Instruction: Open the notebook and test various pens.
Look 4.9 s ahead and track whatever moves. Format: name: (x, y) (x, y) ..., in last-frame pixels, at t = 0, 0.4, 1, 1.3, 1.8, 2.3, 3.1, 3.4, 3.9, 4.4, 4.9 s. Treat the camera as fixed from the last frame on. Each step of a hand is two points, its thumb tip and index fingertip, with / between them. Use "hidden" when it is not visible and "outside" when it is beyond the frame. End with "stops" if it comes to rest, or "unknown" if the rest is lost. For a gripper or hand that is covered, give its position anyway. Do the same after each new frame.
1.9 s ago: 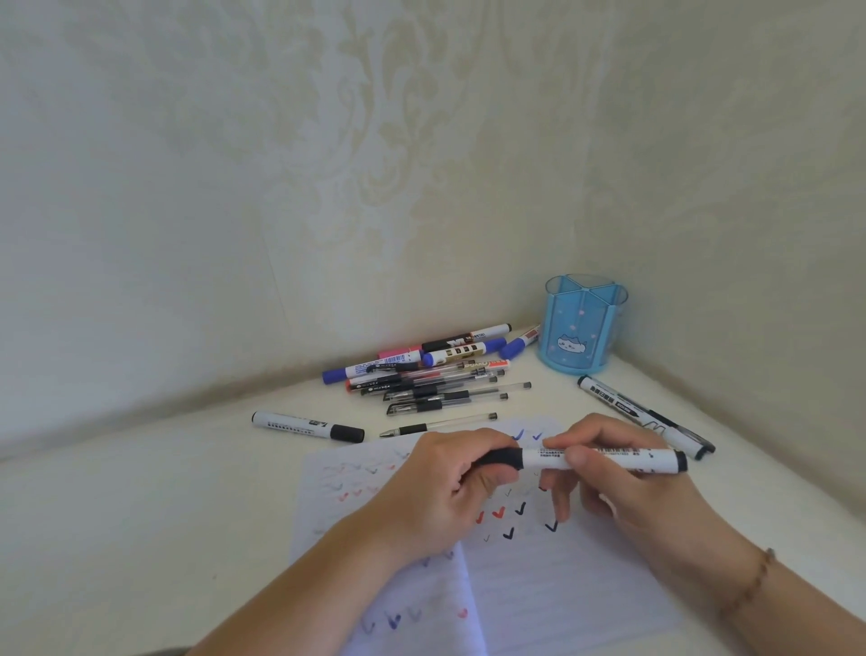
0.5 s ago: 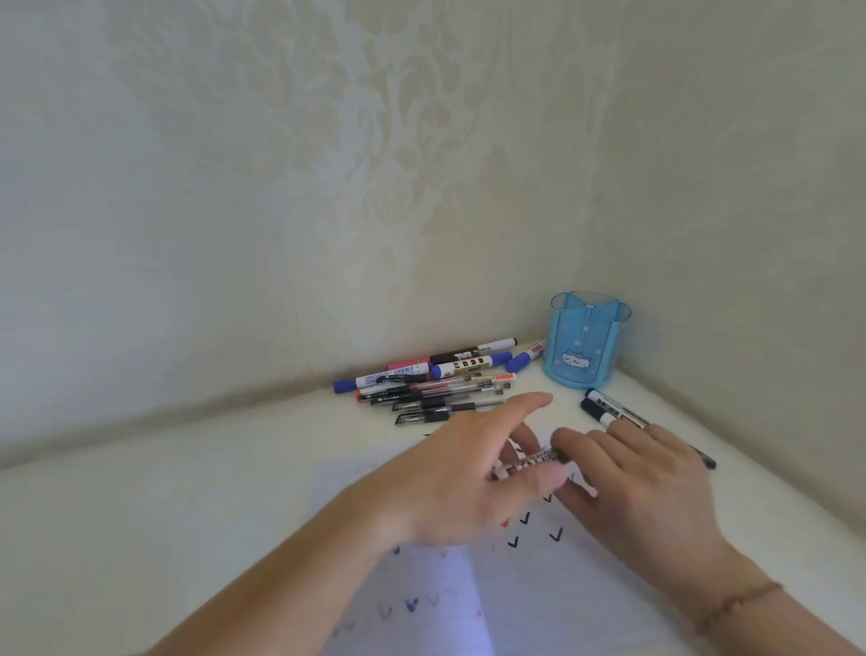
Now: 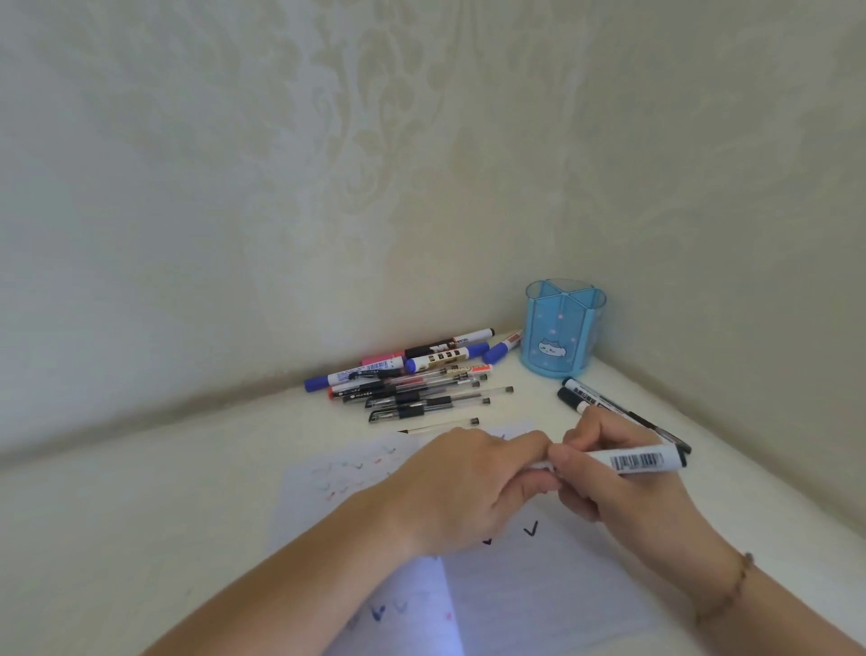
white marker with black cap: (609, 461) (628, 462) (614, 466) (598, 461) (546, 459) (531, 458) outside outside hidden hidden hidden
left hand: (557, 468)/(543, 462) (477, 453)/(501, 417) (494, 471)/(508, 428) (501, 481)/(501, 449) (491, 459)/(507, 419) (483, 457)/(498, 435) outside unknown
right hand: (546, 452)/(578, 475) (560, 454)/(608, 484) (564, 470)/(608, 491) (558, 468)/(562, 461) (539, 455)/(533, 458) (519, 464)/(518, 447) outside outside outside (382, 390)/(375, 385) (479, 405)/(473, 403)

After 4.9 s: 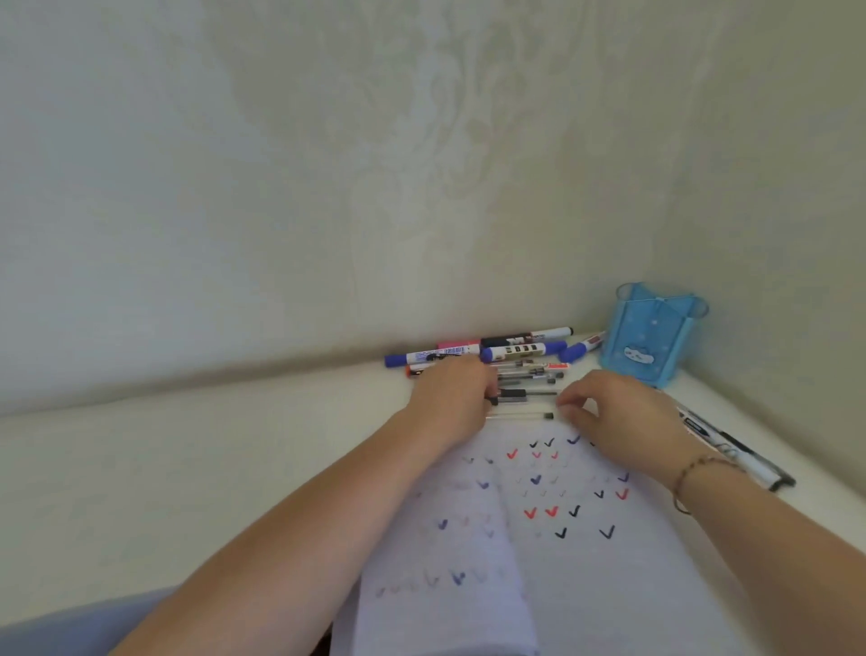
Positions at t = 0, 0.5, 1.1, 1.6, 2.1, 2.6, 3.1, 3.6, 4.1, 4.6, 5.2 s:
capless clear pen with black grip: (511, 417) (586, 388) (671, 462) (716, 479) (740, 459) (518, 424) outside outside hidden hidden hidden
left hand: (484, 392)/(494, 388) (554, 395)/(530, 403) (623, 465)/(616, 463) (558, 474)/(552, 424) (561, 469)/(559, 423) (481, 444)/(473, 433) outside outside (89, 451)/(123, 411) (474, 399)/(481, 391) (490, 368)/(495, 359)
right hand: (558, 401)/(550, 399) (642, 357)/(633, 371) (659, 437)/(631, 463) (671, 435)/(719, 490) (695, 412)/(727, 469) (557, 415)/(555, 410) outside outside (209, 312)/(165, 339) (555, 397)/(546, 391) (585, 352)/(585, 354)

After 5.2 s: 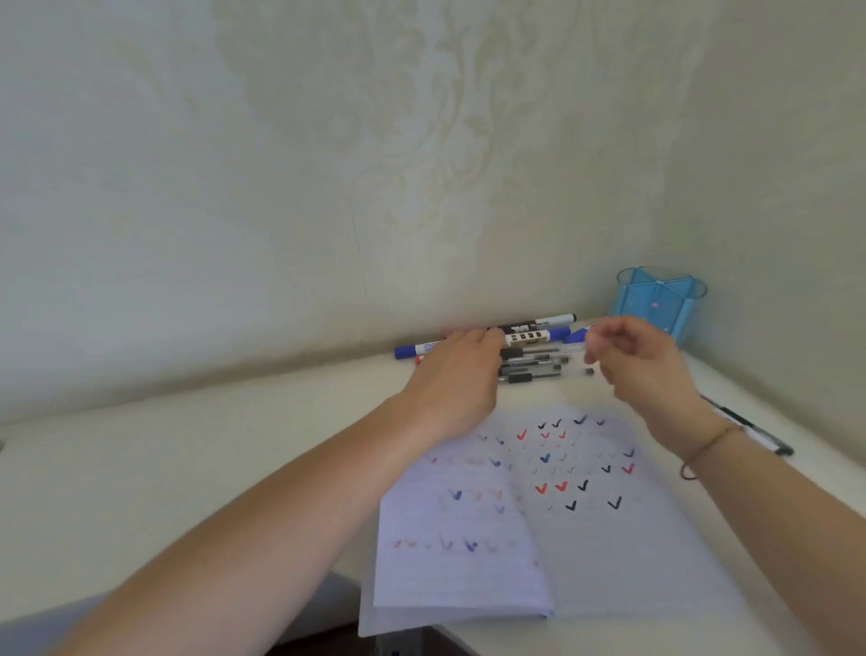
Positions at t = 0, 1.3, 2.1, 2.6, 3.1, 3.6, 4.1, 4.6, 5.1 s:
clear gel pen with black grip: (541, 352) (741, 463) (717, 469) (686, 481) (728, 392) (770, 403) (751, 411) (769, 431) (769, 431)
clear gel pen with black grip: (530, 376) (530, 376) (530, 376) (530, 376) (530, 376) (530, 376) (539, 372) (637, 407) (638, 445)
left hand: (495, 354)/(499, 346) (650, 548)/(625, 461) (585, 465)/(597, 449) (580, 469)/(599, 470) (571, 448)/(555, 403) (489, 373)/(492, 362) (506, 366)/(505, 353) (565, 402)/(573, 405) (590, 440)/(569, 464)
right hand: (585, 336)/(585, 338) (669, 461)/(714, 480) (685, 462)/(683, 462) (650, 474)/(650, 486) (838, 396)/(712, 384) (803, 441)/(781, 420) (786, 405)/(769, 402) (598, 387)/(586, 391) (592, 418)/(598, 449)

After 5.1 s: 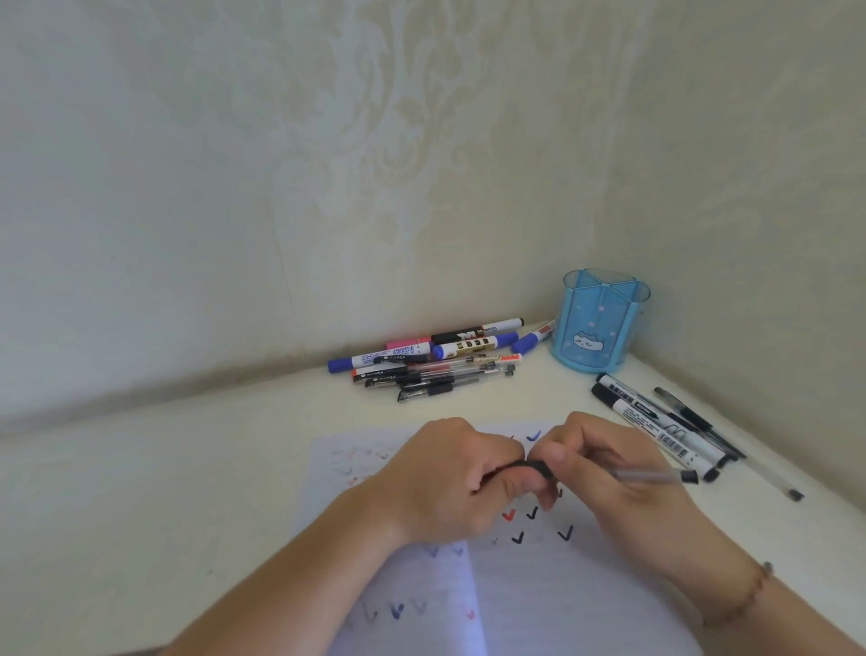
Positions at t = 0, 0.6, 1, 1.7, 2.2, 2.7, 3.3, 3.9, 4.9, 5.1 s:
clear gel pen with black grip: (595, 473) (596, 490) (573, 503) (600, 460) (568, 451) (584, 435) (675, 411) (708, 436) stops
clear gel pen with black grip: (455, 383) (455, 383) (455, 383) (455, 383) (455, 383) (455, 383) (455, 380) (571, 411) (614, 484) (601, 489)
left hand: (543, 465)/(522, 492) (446, 396)/(444, 436) (484, 421)/(481, 419) (499, 435)/(480, 412) (513, 443)/(504, 429) (529, 445)/(526, 422) (418, 387)/(413, 372) (493, 409)/(500, 396) (473, 403)/(481, 376) (484, 418)/(485, 397)
right hand: (545, 444)/(552, 479) (507, 484)/(540, 508) (496, 505)/(549, 532) (563, 448)/(547, 445) (542, 444)/(535, 435) (539, 439)/(533, 427) (709, 426)/(713, 422) (594, 389)/(573, 384) (516, 489)/(568, 515) (511, 496)/(570, 528)

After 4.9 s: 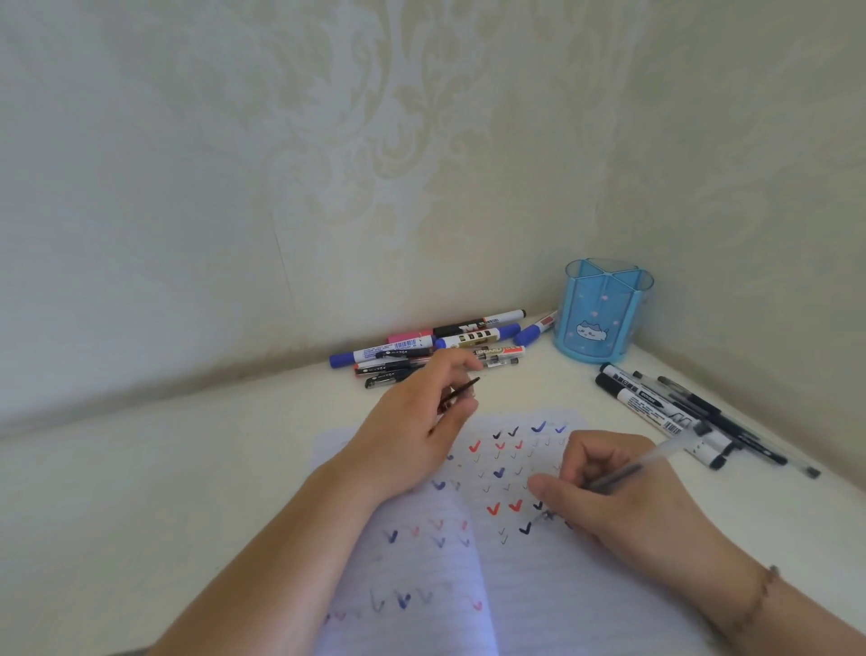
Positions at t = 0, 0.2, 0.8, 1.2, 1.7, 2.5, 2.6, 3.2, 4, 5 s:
clear gel pen with black grip: (622, 472) (610, 477) (605, 475) (614, 430) (608, 422) (655, 374) (672, 342) (697, 405) (726, 424) (726, 424)
clear gel pen with black grip: (434, 365) (434, 365) (434, 365) (434, 365) (434, 365) (434, 365) (434, 365) (433, 365) (596, 450) (620, 481)
left hand: (478, 395)/(486, 367) (489, 409)/(489, 388) (490, 407)/(500, 388) (490, 409)/(502, 391) (492, 408)/(505, 387) (513, 423)/(512, 369) (460, 385)/(451, 356) (391, 380)/(390, 364) (538, 433)/(540, 427) (482, 388)/(493, 372)
right hand: (524, 480)/(576, 505) (518, 487)/(579, 518) (519, 482)/(577, 510) (584, 419)/(564, 413) (576, 414)/(572, 415) (594, 393)/(591, 383) (647, 376)/(648, 346) (697, 392)/(705, 384) (544, 449)/(533, 416) (540, 478)/(602, 502)

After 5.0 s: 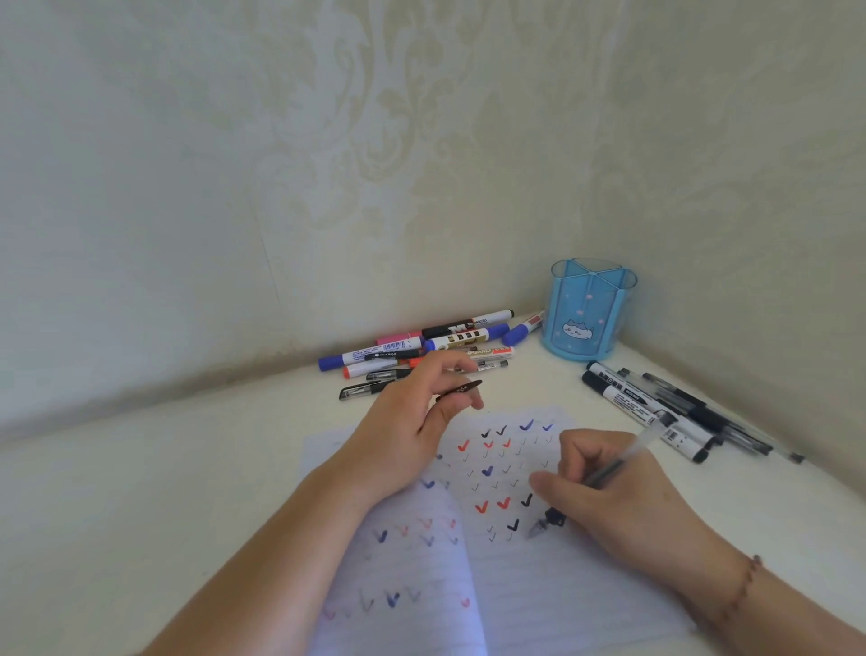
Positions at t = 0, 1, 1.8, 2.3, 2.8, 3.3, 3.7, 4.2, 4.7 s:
clear gel pen with black grip: (602, 476) (613, 431) (600, 430) (698, 362) (687, 396) (713, 416) stops
clear gel pen with black grip: (386, 385) (386, 385) (386, 385) (414, 378) (419, 379) (565, 435) (573, 453) (630, 427) (618, 471)
left hand: (469, 388)/(480, 372) (472, 398)/(493, 393) (497, 409)/(515, 392) (397, 383)/(392, 369) (372, 384)/(388, 372) (516, 430)/(526, 422) (522, 442)/(527, 448) (460, 400)/(489, 380) (478, 421)/(497, 398)
right hand: (527, 475)/(587, 498) (567, 418)/(571, 417) (553, 440)/(556, 425) (690, 373)/(700, 366) (670, 378)/(678, 370) (536, 455)/(526, 416) (531, 451)/(534, 454) (569, 425)/(565, 413) (539, 485)/(597, 509)

